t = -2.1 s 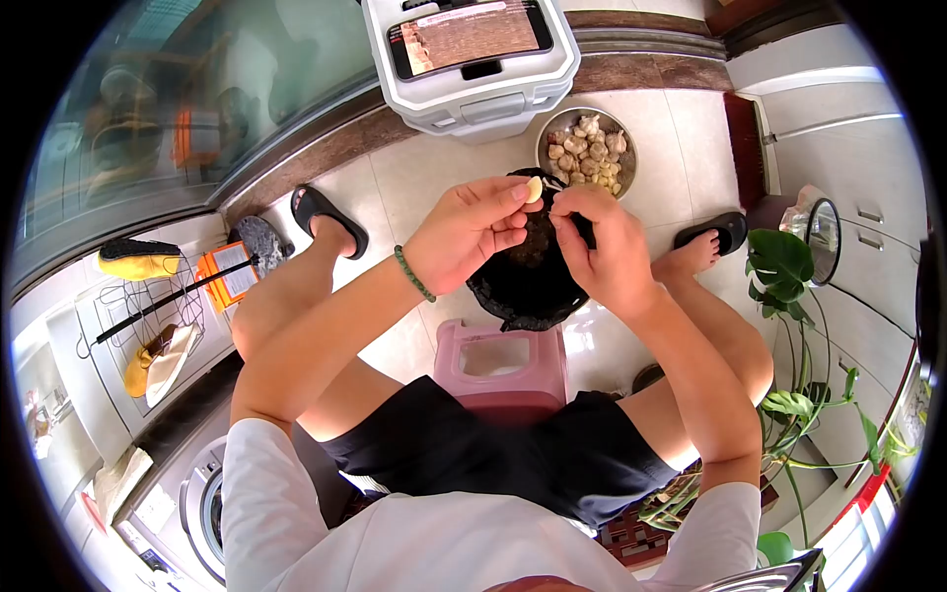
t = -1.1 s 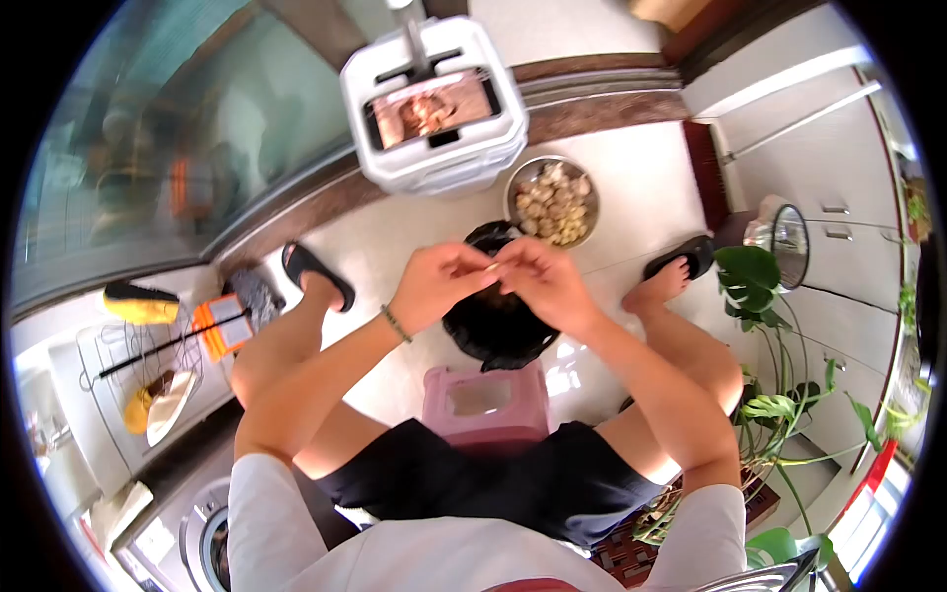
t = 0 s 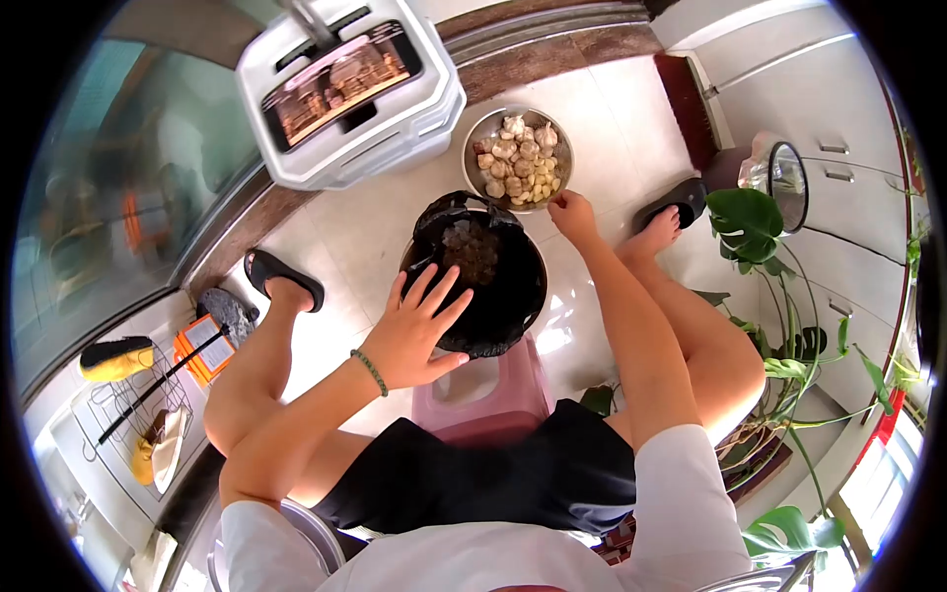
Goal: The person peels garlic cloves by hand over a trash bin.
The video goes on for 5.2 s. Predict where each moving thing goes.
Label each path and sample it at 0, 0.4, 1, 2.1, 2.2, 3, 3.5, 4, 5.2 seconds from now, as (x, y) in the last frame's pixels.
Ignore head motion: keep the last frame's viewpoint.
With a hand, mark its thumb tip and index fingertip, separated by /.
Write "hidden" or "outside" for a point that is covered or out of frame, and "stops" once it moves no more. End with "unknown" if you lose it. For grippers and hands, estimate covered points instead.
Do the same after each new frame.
garlic clove with papery skin: hidden hidden hidden (449, 290) (443, 281) (443, 284) (460, 294) (477, 305) hidden
left hand: (461, 356)/(469, 294) (469, 344)/(477, 299) (477, 337)/(485, 296) (449, 296)/(461, 277) (442, 287)/(453, 273) (441, 293)/(448, 285) (442, 368)/(447, 328) outside outside
right hand: (551, 204)/(554, 203) (543, 192)/(544, 187) (512, 172)/(510, 172) (454, 303)/(457, 290) (450, 296)/(454, 284) (451, 287)/(449, 279) (459, 301)/(459, 293) (449, 314)/(452, 305) unknown

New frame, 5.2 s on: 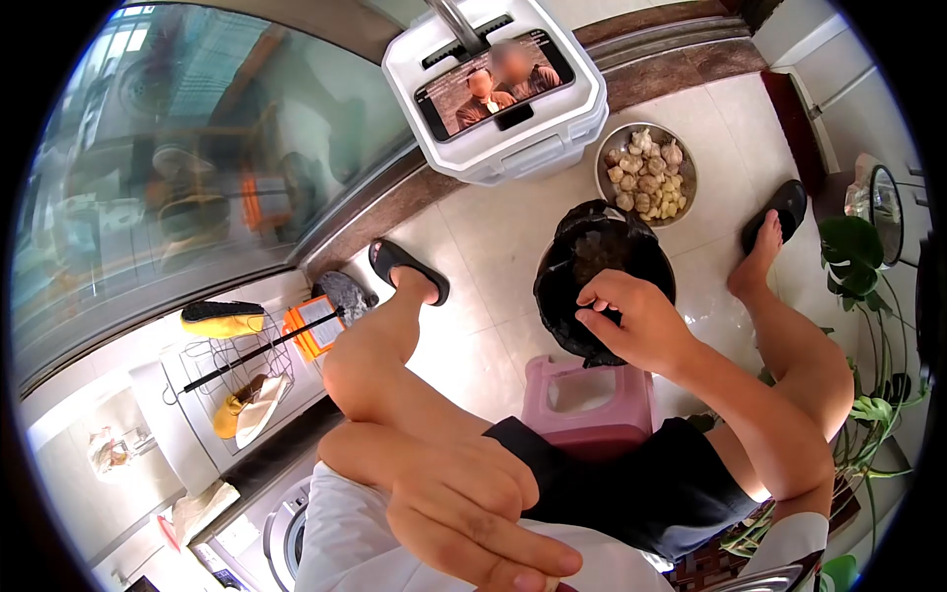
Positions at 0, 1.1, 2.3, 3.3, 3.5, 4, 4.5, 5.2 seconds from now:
garlic clove with papery skin: hidden (582, 282) (582, 257) (581, 267) (584, 268) (594, 268) (586, 277) (574, 272)
left hand: (500, 566)/(516, 577) (578, 292)/(578, 274) (578, 269)/(580, 250) (574, 269)/(581, 260) (596, 281)/(597, 258) (580, 272)/(596, 260) (581, 278)/(598, 268) (574, 271)/(592, 268)

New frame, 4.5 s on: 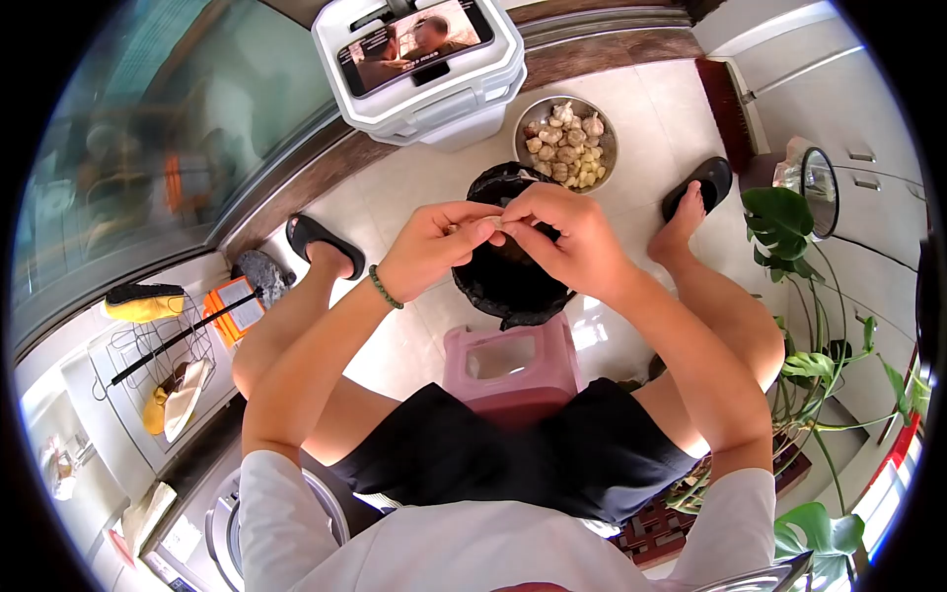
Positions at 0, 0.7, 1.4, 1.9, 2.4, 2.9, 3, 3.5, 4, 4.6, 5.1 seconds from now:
garlic clove with papery skin: (493, 222) (481, 217) (491, 222) (485, 230) (488, 236) (492, 238) (494, 241) (484, 222) (505, 222) (503, 218) (497, 236)
small brownish garlic clove: hidden hidden hidden hidden hidden hidden hidden (444, 232) (462, 235) stops
left hand: (487, 223)/(507, 216) (481, 216)/(500, 216) (488, 228)/(505, 227) (479, 224)/(491, 222) (488, 235)/(497, 235) (493, 240)/(504, 232) (493, 246)/(507, 237) (477, 224)/(494, 212) (503, 228)/(509, 216) (501, 223)/(515, 209) (498, 240)/(516, 220)
right hand: (516, 229)/(513, 221) (506, 231)/(500, 221) (519, 219)/(522, 214) (510, 244)/(509, 235) (500, 238)/(509, 239) (512, 238)/(519, 233) (520, 230)/(527, 225) (517, 243)/(520, 237) (527, 232)/(527, 228) (522, 225)/(527, 223) (531, 221)/(535, 219)

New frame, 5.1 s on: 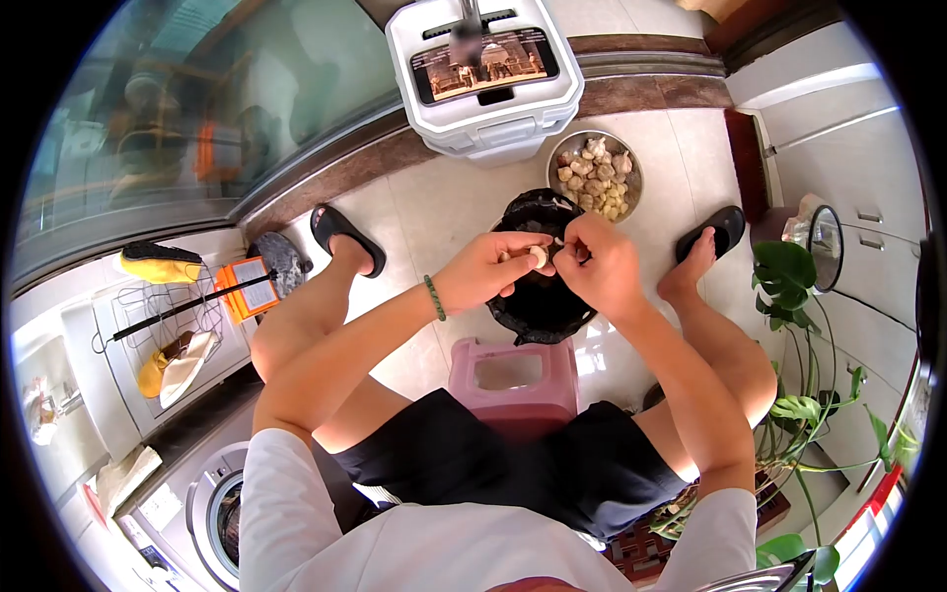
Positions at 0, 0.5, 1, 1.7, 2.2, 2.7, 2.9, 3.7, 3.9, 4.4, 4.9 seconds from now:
garlic clove with papery skin: (537, 256) (533, 249) (532, 248) (538, 254) (534, 246) (535, 250) (534, 248) (525, 215) (520, 218) (529, 241) (532, 242)
small brownish garlic clove: (505, 256) (495, 251) (495, 253) (500, 255) (496, 252) (497, 251) (496, 250) (483, 228) (476, 233) (485, 246) (488, 247)
left hand: (539, 259)/(555, 244) (528, 253)/(537, 243) (526, 253)/(532, 238) (529, 259)/(532, 252) (530, 250)/(537, 246) (534, 249)/(540, 246) (532, 248)/(539, 250) (518, 217)/(525, 217) (514, 221)/(523, 214) (527, 253)/(534, 236) (524, 254)/(532, 241)
right hand: (570, 247)/(575, 245) (552, 257)/(560, 251) (552, 249)/(551, 250) (539, 264)/(552, 255) (547, 248)/(546, 249) (546, 257)/(556, 255) (543, 257)/(553, 255) (537, 259)/(545, 259) (545, 259)/(550, 256) (544, 248)/(546, 238) (546, 243)/(544, 232)

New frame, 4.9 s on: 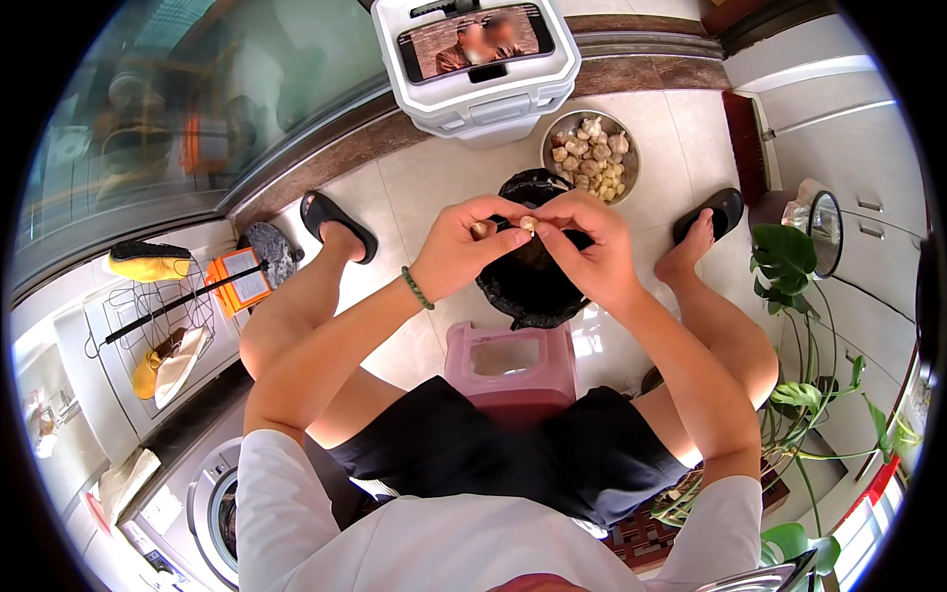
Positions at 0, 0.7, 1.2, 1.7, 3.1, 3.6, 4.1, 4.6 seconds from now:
garlic clove with papery skin: (528, 223) (528, 224) (527, 220) (508, 195) (539, 233) (540, 235) (532, 219) (535, 221)
small brownish garlic clove: (482, 229) (477, 231) (480, 227) (461, 213) (493, 240) (493, 241) (486, 224) (492, 229)
left hand: (521, 237)/(528, 222) (518, 234)/(528, 214) (519, 231)/(528, 211) (499, 202)/(510, 185) (529, 240)/(548, 222) (528, 242)/(547, 222) (525, 225)/(535, 206) (530, 233)/(539, 213)
right hand: (544, 225)/(541, 214) (538, 224)/(542, 224) (538, 225)/(543, 226) (545, 230)/(549, 230) (553, 241)/(553, 236) (553, 237)/(555, 238) (546, 222)/(542, 217) (542, 224)/(545, 226)

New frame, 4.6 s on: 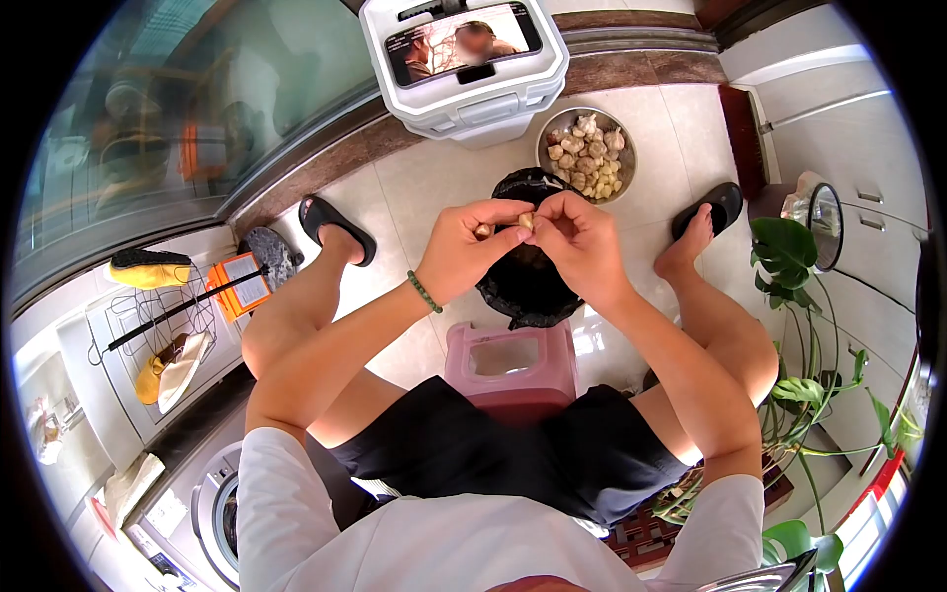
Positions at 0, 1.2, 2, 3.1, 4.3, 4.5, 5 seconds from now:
garlic clove with papery skin: (527, 221) (522, 209) (532, 230) (520, 251) hidden hidden hidden
left hand: (522, 232)/(530, 212) (513, 219)/(523, 193) (523, 241)/(534, 220) (521, 250)/(533, 252) (509, 250)/(519, 247) (506, 239)/(515, 235) (510, 239)/(513, 242)
right hand: (533, 223)/(537, 225) (542, 233)/(539, 224) (540, 233)/(547, 233) (538, 256)/(537, 252) (521, 263)/(522, 255) (520, 253)/(520, 244) (519, 245)/(520, 234)

